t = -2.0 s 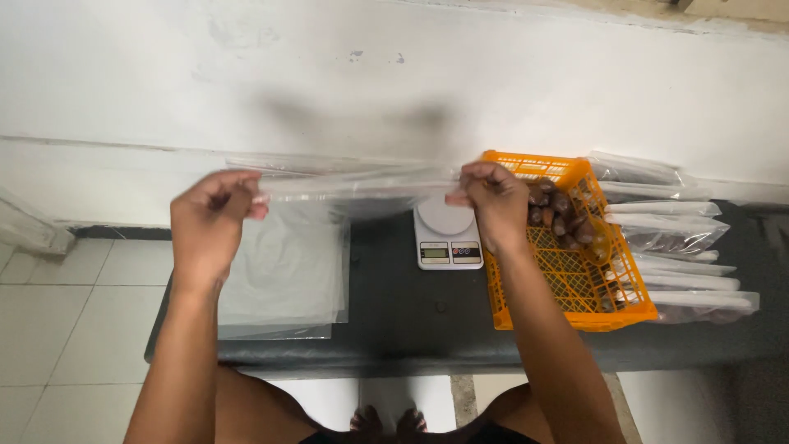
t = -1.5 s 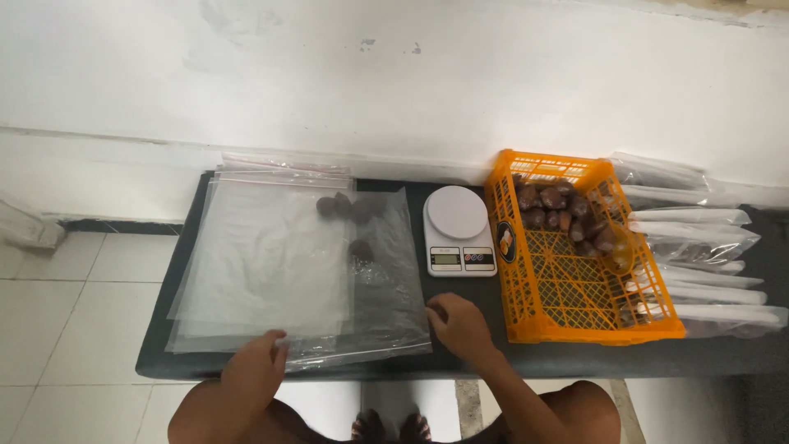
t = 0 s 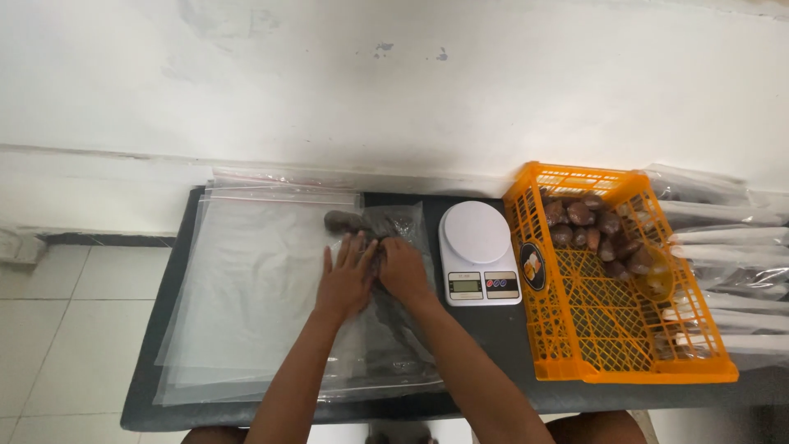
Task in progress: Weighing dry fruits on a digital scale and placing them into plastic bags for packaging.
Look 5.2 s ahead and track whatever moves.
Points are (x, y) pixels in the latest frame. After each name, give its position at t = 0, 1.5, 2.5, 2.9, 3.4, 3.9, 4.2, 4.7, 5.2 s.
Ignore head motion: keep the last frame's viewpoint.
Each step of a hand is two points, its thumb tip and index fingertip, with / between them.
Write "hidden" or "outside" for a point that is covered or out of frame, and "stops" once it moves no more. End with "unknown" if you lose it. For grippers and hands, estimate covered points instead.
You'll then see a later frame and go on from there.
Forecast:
left hand: (373, 276)/(376, 242) (349, 412)/(353, 373) (300, 398)/(319, 388) (303, 374)/(298, 370) (321, 397)/(328, 386) (309, 366)/(311, 362) (317, 366)/(324, 359) (338, 379)/(343, 361) (327, 352)/(326, 348)
right hand: (383, 252)/(381, 245) (411, 397)/(407, 348) (432, 389)/(438, 392) (436, 366)/(440, 358) (445, 389)/(440, 384) (441, 357)/(439, 352) (448, 360)/(444, 362) (437, 375)/(428, 364) (434, 346)/(431, 343)

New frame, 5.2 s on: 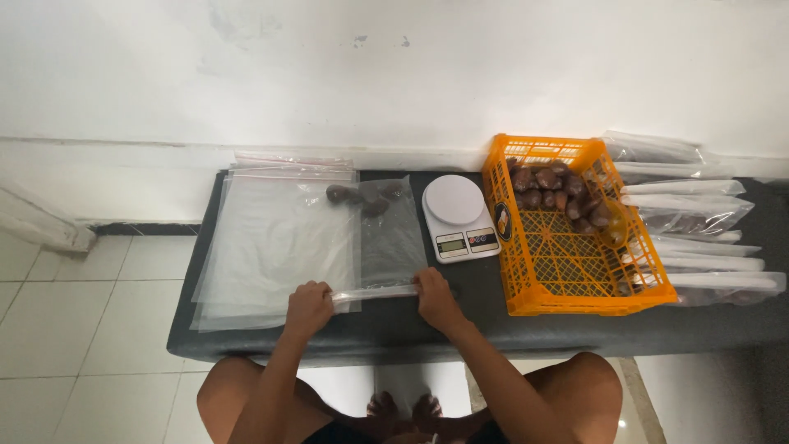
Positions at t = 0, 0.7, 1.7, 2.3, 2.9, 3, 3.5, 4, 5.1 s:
clear plastic bag of brown fruits: (366, 238) (365, 236) (362, 235) (362, 241) (361, 246) (361, 245) (361, 249) (359, 249) (361, 255)
left hand: (329, 298)/(329, 296) (321, 299)/(320, 293) (303, 292)/(306, 284) (300, 289)/(304, 285) (295, 290)/(300, 286) (296, 294)/(300, 287) (295, 298)/(299, 291) (293, 289)/(294, 284) (290, 288)/(293, 284)

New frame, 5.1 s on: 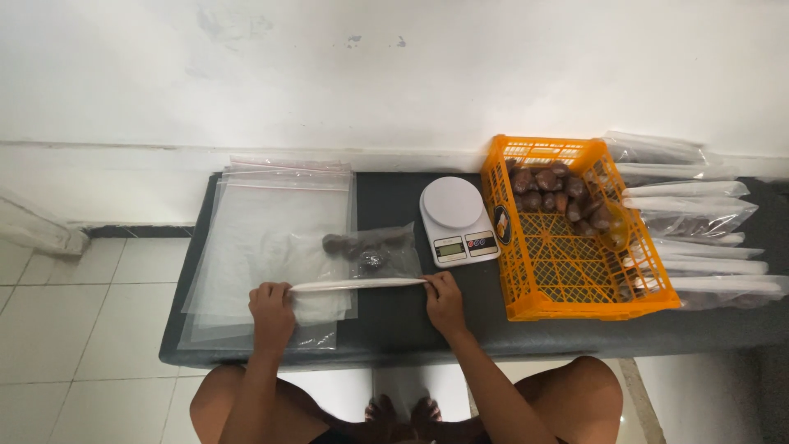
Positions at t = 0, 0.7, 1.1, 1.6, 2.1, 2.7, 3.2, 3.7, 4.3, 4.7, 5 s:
clear plastic bag of brown fruits: (357, 259) (357, 261) (357, 264) (358, 269) (363, 271) (438, 321) (595, 350) (751, 259) (692, 213) (716, 208) (712, 218)
left hand: (286, 294)/(288, 289) (293, 299)/(290, 284) (291, 292)/(292, 290) (292, 283)/(289, 290) (378, 290)/(382, 283) (430, 317)/(429, 317) (585, 378)/(577, 330) (697, 245)/(732, 239) (662, 216)/(663, 213) (662, 230)/(685, 215) (558, 267)/(563, 254)
right hand: (427, 283)/(421, 277) (428, 286)/(426, 276) (429, 281)/(427, 277) (428, 278)/(429, 277) (429, 278)/(430, 276) (469, 313)/(460, 290) (671, 354)/(655, 334) outside (749, 217)/(765, 190) (711, 231)/(733, 210) (613, 250)/(628, 234)

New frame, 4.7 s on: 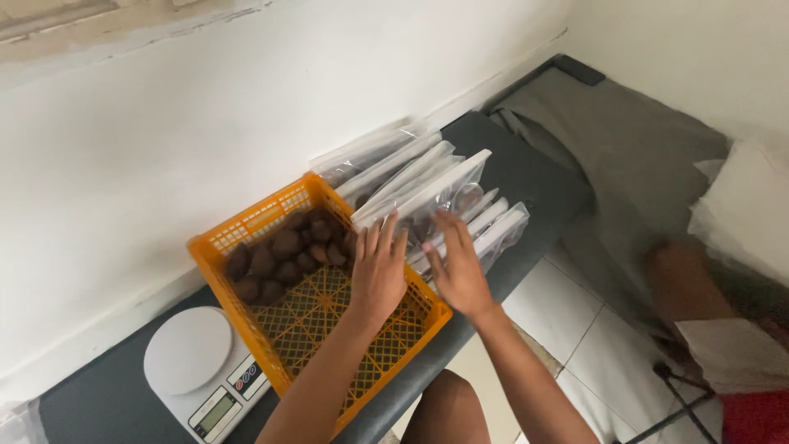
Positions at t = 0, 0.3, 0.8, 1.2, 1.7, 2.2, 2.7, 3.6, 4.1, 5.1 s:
pointed brown fruit: hidden (357, 250) (357, 250) (357, 250) (357, 250) (357, 250) (357, 250) (357, 250) (347, 244) (168, 355)
left hand: (398, 257)/(404, 234) (328, 370)/(325, 350) (304, 419)/(310, 385) (307, 418)/(314, 389) outside outside outside outside outside outside
right hand: (426, 246)/(428, 218) (354, 330)/(363, 295) (360, 323)/(379, 331) (369, 323)/(379, 315) (371, 328)/(378, 315) (367, 342)/(377, 328) (369, 346)/(379, 330) (362, 314)/(368, 290) (355, 288)/(339, 250) (177, 366)/(156, 352)

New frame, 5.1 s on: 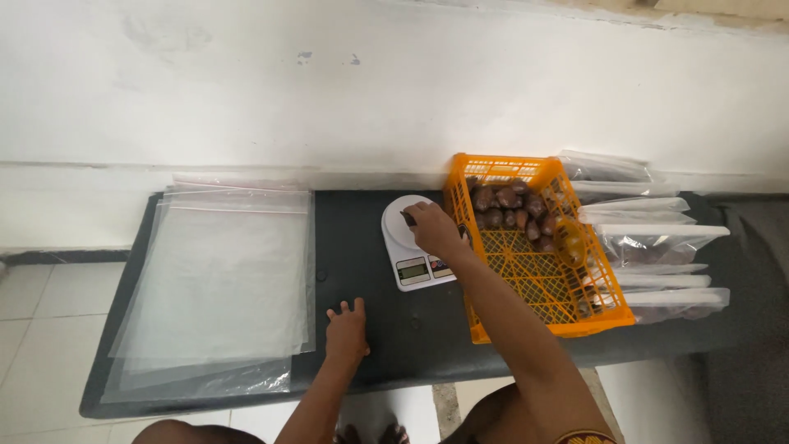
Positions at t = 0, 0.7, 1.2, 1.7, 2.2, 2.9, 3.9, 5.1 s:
oval brown fruit: hidden (533, 229) (532, 258) (500, 218) (434, 214) (429, 210) stops
round brown fruit: hidden hidden hidden hidden (535, 232) (518, 213) (535, 239) (518, 268)
left hand: (362, 352)/(358, 303) (358, 333)/(357, 308) (360, 330)/(361, 313) (365, 354)/(362, 310) (367, 351)/(359, 300) (360, 340)/(361, 312) (359, 323)/(358, 298) (360, 351)/(342, 308)
right hand: (411, 227)/(405, 210) (548, 218)/(543, 225) (530, 252)/(545, 245) (489, 215)/(487, 201) (442, 219)/(437, 211) (513, 209)/(518, 197) (534, 253)/(539, 240) (505, 268)/(519, 270)

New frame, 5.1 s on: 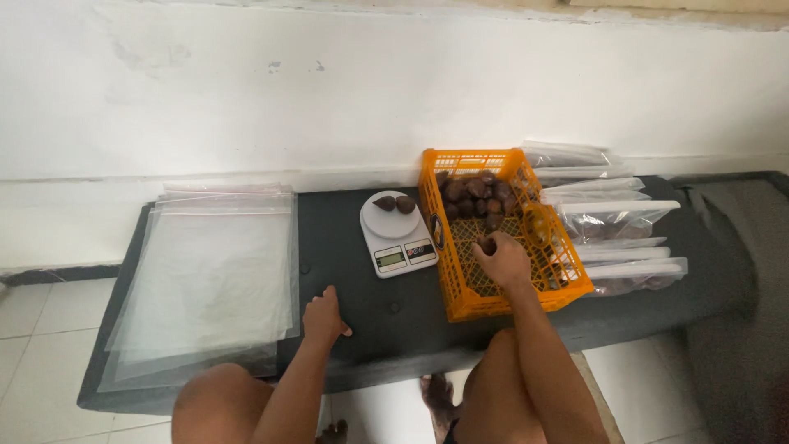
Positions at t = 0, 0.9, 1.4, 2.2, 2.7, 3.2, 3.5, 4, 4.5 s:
round brown fruit: (487, 245) (404, 210) stops
tapered brown fruit: (493, 222) (493, 222) (493, 222) (495, 216) (501, 227) (501, 205) (426, 213) (363, 226) (370, 221)
left hand: (347, 334)/(329, 295) (364, 284)/(346, 272) (367, 289)/(352, 268) (366, 287)/(353, 269) (366, 285)/(357, 267) (369, 275)/(365, 260) (380, 246)/(383, 233) (366, 234)/(357, 220) (366, 225)/(375, 213)
right hand: (474, 244)/(487, 246) (402, 216)/(405, 198) (403, 223)/(396, 208) (486, 219)/(492, 217) (476, 240)/(492, 231) (491, 203)/(495, 197) (434, 212)/(430, 199) (376, 238)/(372, 214) (500, 198)/(500, 188)

